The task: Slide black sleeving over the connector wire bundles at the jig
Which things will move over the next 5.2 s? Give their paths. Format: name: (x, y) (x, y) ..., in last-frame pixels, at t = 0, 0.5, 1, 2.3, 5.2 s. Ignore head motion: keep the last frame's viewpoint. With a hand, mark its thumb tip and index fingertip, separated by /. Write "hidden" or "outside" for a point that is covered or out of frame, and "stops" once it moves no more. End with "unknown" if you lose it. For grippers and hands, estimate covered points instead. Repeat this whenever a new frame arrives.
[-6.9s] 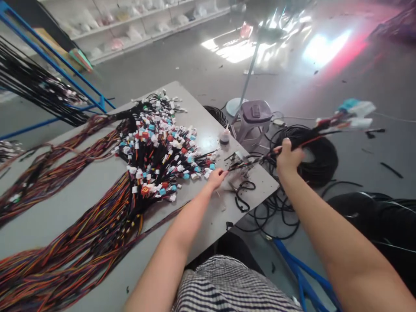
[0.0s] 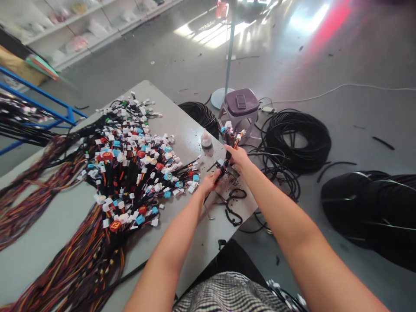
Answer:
wire harness with connectors: (222, 168) (222, 171) (222, 172) (211, 181) hidden
black scissors: (233, 205) (233, 205) (233, 205) (226, 198) (222, 210)
left hand: (220, 168)/(223, 179) (218, 177)/(216, 188) (219, 175)/(217, 186) (209, 176)/(213, 189) (113, 283)/(114, 274)
right hand: (227, 147)/(230, 149) (235, 139)/(237, 150) (233, 155)/(235, 158) (222, 194)/(224, 208) unknown

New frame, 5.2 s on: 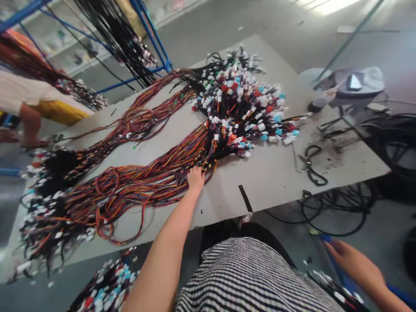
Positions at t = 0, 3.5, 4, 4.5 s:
wire harness with connectors and yellow-striped wrap: (200, 172) (326, 127) (317, 130) (319, 129)
left hand: (202, 174)/(201, 170) (323, 131)/(315, 134) (327, 130)/(319, 129) (327, 129)/(319, 128)

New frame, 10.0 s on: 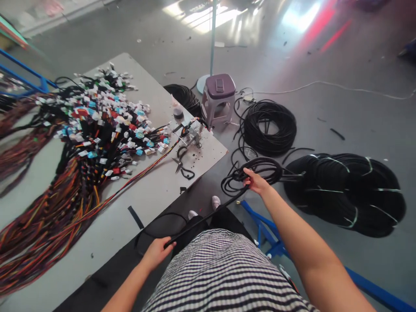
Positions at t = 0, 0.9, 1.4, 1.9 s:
long loose black sleeving: (250, 176) (285, 187) (317, 194) (274, 197)
right hand: (242, 167)/(247, 173) (283, 179)/(272, 163) outside/(381, 176) (320, 169)/(309, 174)

